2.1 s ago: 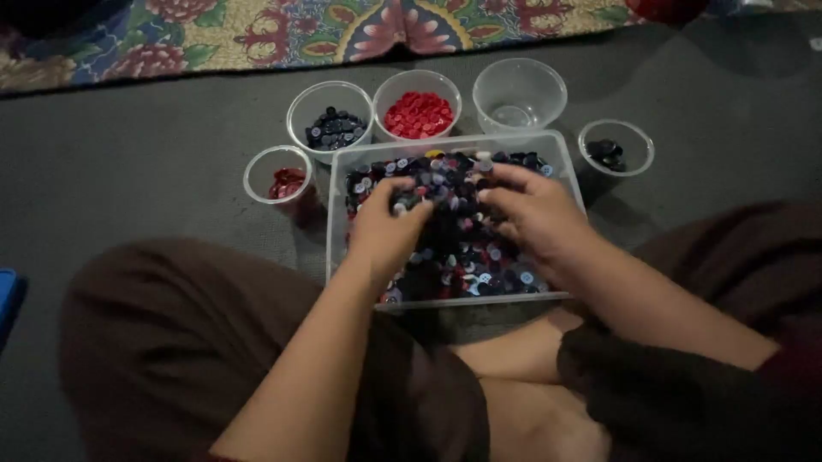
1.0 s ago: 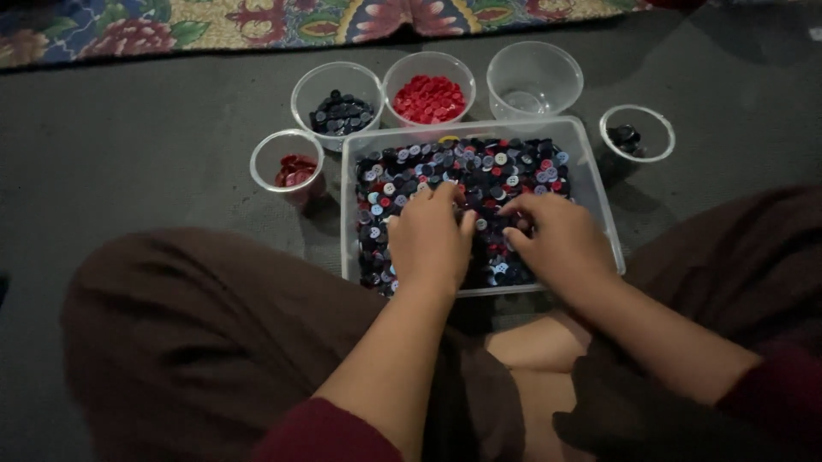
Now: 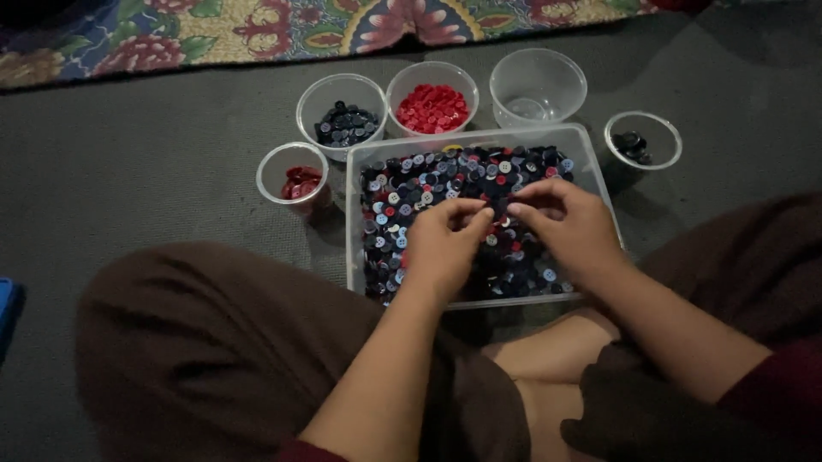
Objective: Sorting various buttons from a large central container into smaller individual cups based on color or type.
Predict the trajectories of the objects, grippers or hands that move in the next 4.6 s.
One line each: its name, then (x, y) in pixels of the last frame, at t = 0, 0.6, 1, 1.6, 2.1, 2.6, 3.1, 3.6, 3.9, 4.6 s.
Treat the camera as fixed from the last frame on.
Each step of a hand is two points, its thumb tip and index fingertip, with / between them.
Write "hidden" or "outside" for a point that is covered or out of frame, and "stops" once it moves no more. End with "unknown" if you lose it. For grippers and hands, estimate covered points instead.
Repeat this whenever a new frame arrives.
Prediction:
dark button: (489, 205) (433, 197) hidden hidden hidden hidden hidden hidden hidden hidden
left hand: (489, 217)/(484, 212) (438, 206)/(421, 228) (397, 166)/(393, 168) (477, 291)/(465, 265) (441, 248)/(427, 235) (437, 277)/(445, 265) (437, 236)/(434, 229) (437, 228)/(412, 216) (423, 225)/(416, 220) (430, 204)/(425, 201)
right hand: (515, 217)/(518, 198) (518, 224)/(527, 199) (522, 227)/(526, 206) (404, 130)/(416, 111) (511, 234)/(507, 210) (516, 285)/(517, 275) (504, 229)/(507, 202) (507, 234)/(506, 220) (507, 232)/(510, 216) (515, 222)/(517, 209)

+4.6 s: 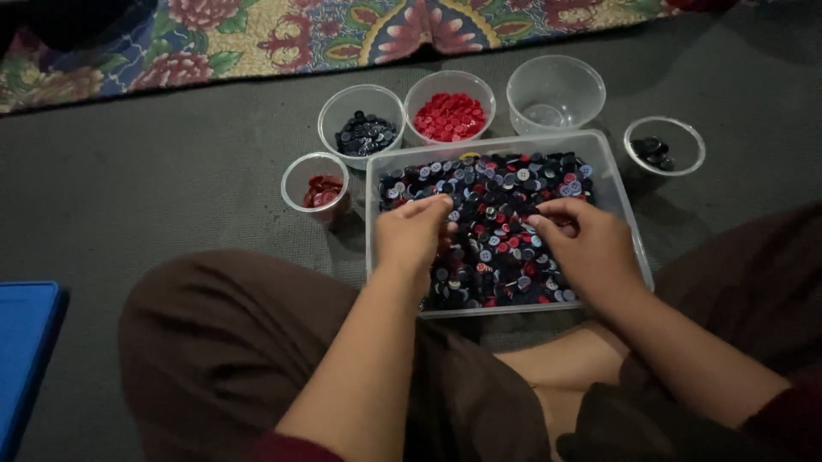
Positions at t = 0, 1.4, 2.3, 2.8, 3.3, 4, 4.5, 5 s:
dark button: hidden hidden hidden hidden hidden (483, 224) (493, 220) (500, 228)
left hand: (448, 209)/(443, 206) (468, 268)/(463, 237) (459, 243)/(453, 233) (482, 233)/(471, 224) (490, 234)/(483, 237) (478, 233)/(477, 232) (484, 227)/(488, 225) (494, 236)/(499, 234)
right hand: (535, 228)/(537, 215) (472, 187)/(485, 168) (542, 244)/(536, 215) (529, 241)/(527, 225) (511, 249)/(509, 226) (528, 257)/(523, 232) (531, 253)/(523, 239) (524, 254)/(519, 234)

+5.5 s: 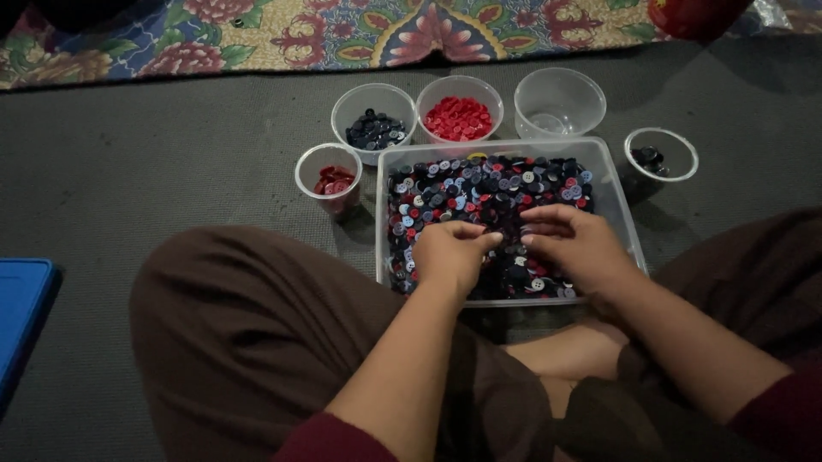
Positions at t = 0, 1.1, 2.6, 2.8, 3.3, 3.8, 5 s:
left hand: (494, 246)/(484, 240) (514, 262)/(516, 247) (462, 219)/(465, 199) (456, 248)/(442, 241) (452, 228)/(444, 230) (468, 232)/(464, 203) (467, 207)/(466, 203)
right hand: (524, 244)/(525, 213) (521, 250)/(518, 226) (463, 254)/(454, 237) (496, 272)/(491, 265) (528, 236)/(527, 225) (500, 227)/(498, 214) (546, 222)/(546, 197)

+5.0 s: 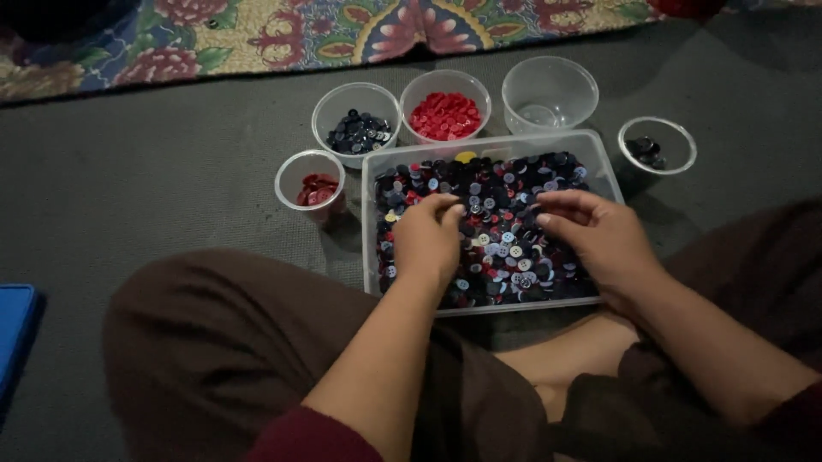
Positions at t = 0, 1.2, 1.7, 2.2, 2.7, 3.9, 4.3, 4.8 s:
left hand: (459, 211)/(458, 206) (475, 288)/(482, 281) (455, 247)/(445, 222) (470, 278)/(426, 246) (477, 288)/(428, 257) (466, 261)/(458, 236) (465, 261)/(461, 250) (483, 260)/(461, 233)
right hand: (542, 224)/(541, 197) (440, 151)/(434, 139) (525, 249)/(524, 220) (530, 271)/(543, 237) (515, 272)/(538, 239) (558, 239)/(546, 219) (556, 256)/(546, 236) (543, 271)/(535, 246)

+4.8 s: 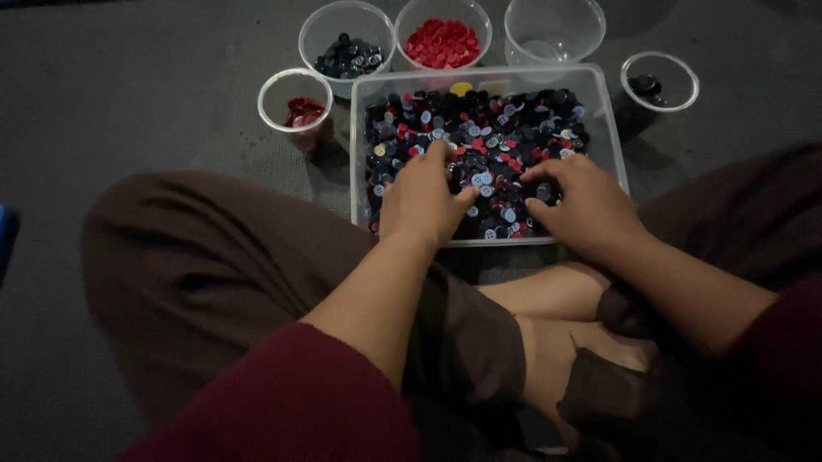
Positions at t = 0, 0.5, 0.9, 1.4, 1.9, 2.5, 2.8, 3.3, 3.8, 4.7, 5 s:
dark button: hidden hidden hidden hidden (503, 169) (503, 157) (513, 144) (509, 153) (496, 151) hidden hidden
left hand: (473, 193)/(451, 166) (477, 174)/(457, 159) (471, 172)/(465, 168) (450, 166)/(445, 159) (447, 170)/(443, 165) (456, 163)/(452, 159) (461, 163)/(459, 157) (417, 108)/(416, 105) (414, 136)/(414, 119) (464, 168)/(461, 153) (479, 172)/(469, 159)
right hand: (533, 208)/(528, 183) (528, 204)/(524, 185) (529, 203)/(522, 180) (528, 199)/(523, 173) (506, 185)/(512, 170) (505, 174)/(510, 140) (522, 156)/(525, 133) (517, 163)/(517, 142) (508, 155)/(502, 149) (532, 173)/(529, 149) (495, 172)/(495, 158)

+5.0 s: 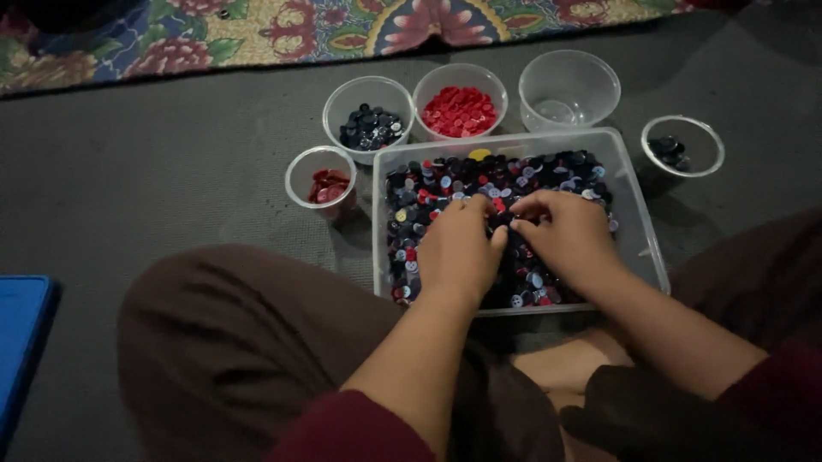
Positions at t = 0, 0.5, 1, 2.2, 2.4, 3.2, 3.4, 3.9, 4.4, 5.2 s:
dark button: hidden hidden hidden (521, 221) (521, 218) (526, 221) (508, 230) (489, 232) hidden hidden
left hand: (501, 234)/(491, 220) (484, 226)/(479, 226) (478, 225)/(475, 224) (509, 230)/(503, 223) (503, 229)/(498, 221) (425, 175)/(410, 163) (505, 240)/(503, 228) (480, 235)/(485, 242) (411, 162)/(386, 151) (448, 218)/(454, 210)
right hand: (516, 230)/(515, 216) (515, 249)/(515, 227) (508, 246)/(515, 233) (530, 224)/(516, 222) (533, 223)/(524, 216) (526, 230)/(525, 222) (510, 252)/(508, 240) (518, 239)/(514, 233) (566, 225)/(557, 213) (474, 284)/(462, 265)

